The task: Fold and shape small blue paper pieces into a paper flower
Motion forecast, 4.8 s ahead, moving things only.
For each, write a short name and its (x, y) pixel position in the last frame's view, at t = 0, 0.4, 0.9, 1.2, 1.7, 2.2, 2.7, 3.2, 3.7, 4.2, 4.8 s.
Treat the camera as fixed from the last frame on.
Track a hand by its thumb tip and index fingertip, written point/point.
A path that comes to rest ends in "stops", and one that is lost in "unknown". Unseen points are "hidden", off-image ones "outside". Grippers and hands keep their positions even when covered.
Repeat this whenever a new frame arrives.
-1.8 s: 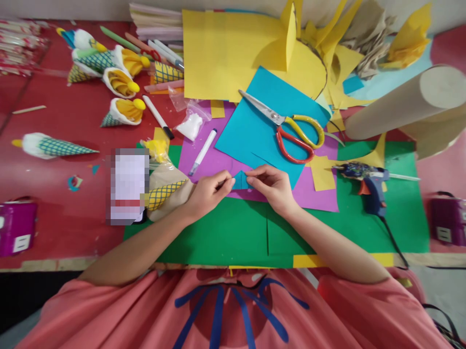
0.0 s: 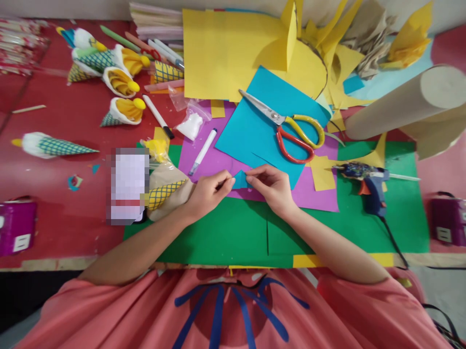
left hand: (234, 180)/(225, 191) (233, 179)/(224, 190) (233, 180)/(224, 191) (233, 180)/(225, 190) (234, 179)/(231, 183) (234, 178)/(238, 168) (234, 180)/(239, 166) (234, 181)/(240, 167) (234, 183)/(239, 169) (236, 185)/(240, 168) (238, 188)/(244, 172)

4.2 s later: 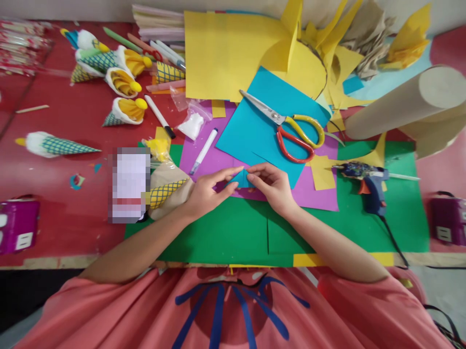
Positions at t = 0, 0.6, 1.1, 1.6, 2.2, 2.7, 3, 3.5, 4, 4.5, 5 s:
small folded blue paper triangle: (240, 179) (241, 181) (238, 190) (237, 192) (237, 193) (236, 182) stops
small folded blue paper triangle: (245, 180) (248, 182) (245, 191) (244, 193) (243, 194) (242, 182) stops
left hand: (237, 184)/(241, 167) (238, 187)/(244, 171) (237, 184)/(235, 188) (238, 186)/(236, 190) (237, 186)/(235, 190) (234, 177)/(231, 182) (236, 181)/(228, 190) (238, 185)/(234, 193) (239, 185)/(234, 191) (239, 184)/(232, 192) (238, 181)/(231, 188)
right hand: (247, 175)/(247, 172) (247, 175)/(249, 177) (242, 183)/(241, 188) (243, 185)/(241, 191) (241, 185)/(239, 190) (243, 180)/(246, 187) (241, 183)/(245, 190) (240, 186)/(243, 192) (240, 187)/(243, 193) (241, 186)/(243, 193) (241, 183)/(242, 189)

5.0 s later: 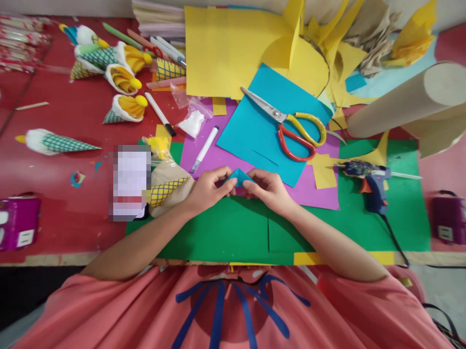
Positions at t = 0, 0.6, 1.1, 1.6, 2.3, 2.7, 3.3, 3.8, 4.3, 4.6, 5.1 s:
small folded blue paper triangle: (238, 177) (238, 178) (233, 177) (234, 179) (239, 187) (238, 181) (237, 174) (236, 177) (239, 177) (249, 166) (238, 176)
left hand: (239, 179)/(232, 186) (233, 175)/(226, 185) (240, 180)/(230, 185) (241, 181)/(231, 189) (244, 190)/(237, 190) (243, 182)/(229, 186) (245, 186)/(233, 181) (238, 181)/(229, 186) (233, 177)/(227, 182) (222, 164)/(217, 176) (243, 180)/(229, 187)
right hand: (242, 182)/(243, 187) (244, 181)/(247, 188) (243, 181)/(247, 188) (244, 181)/(246, 188) (244, 180)/(246, 185) (246, 180)/(249, 185) (246, 178)/(249, 184) (244, 181)/(247, 187) (248, 175)/(251, 183) (258, 166)/(260, 173) (245, 179)/(249, 185)

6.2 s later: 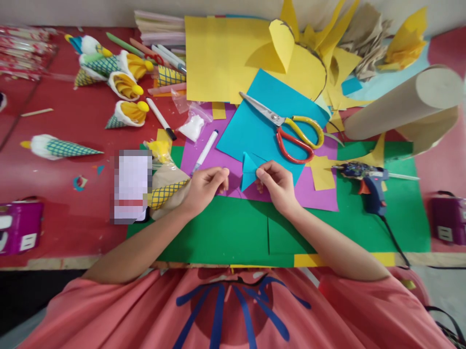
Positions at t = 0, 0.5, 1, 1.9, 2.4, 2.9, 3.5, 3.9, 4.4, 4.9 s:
small folded blue paper triangle: (249, 170) (235, 178) (241, 190) (241, 191) (241, 191) (241, 190) (241, 184) stops
left hand: (229, 170)/(224, 188) (240, 181)/(227, 181) (241, 184)/(234, 194) (241, 184)/(234, 195) (242, 185)/(234, 194) (240, 182)/(233, 192) (241, 184)/(232, 195) (242, 185)/(232, 194) (235, 178)/(233, 192) (236, 181)/(235, 191)
right hand: (257, 169)/(259, 176) (247, 178)/(246, 176) (243, 183)/(245, 190) (243, 184)/(244, 192) (242, 185)/(244, 193) (243, 182)/(246, 190) (241, 185)/(244, 192) (240, 186)/(244, 194) (242, 183)/(244, 190) (245, 181)/(245, 188)

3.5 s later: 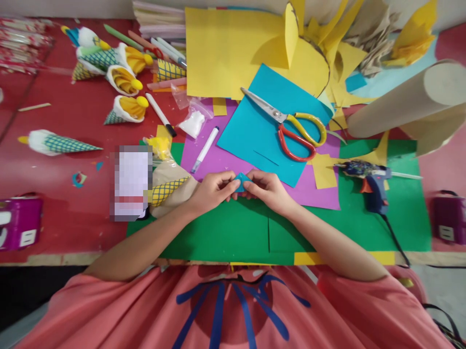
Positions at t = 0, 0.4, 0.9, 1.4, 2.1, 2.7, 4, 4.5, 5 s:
small folded blue paper triangle: (242, 181) (242, 181) (240, 181) (242, 182) (241, 186) (241, 185) (240, 191) (242, 181) (243, 177)
left hand: (242, 181)/(233, 192) (243, 182)/(233, 192) (236, 176)/(234, 189) (237, 179)/(236, 189) (236, 181)/(235, 193) (237, 182)/(234, 192) (238, 187)/(238, 186) (234, 181)/(237, 172) (236, 180)/(236, 176)
right hand: (242, 183)/(245, 190) (241, 183)/(245, 192) (243, 181)/(245, 188) (247, 179)/(246, 186) (246, 182)/(246, 189) (245, 183)/(245, 189) (242, 187)/(243, 194) (250, 174)/(251, 168) (244, 186)/(245, 176)

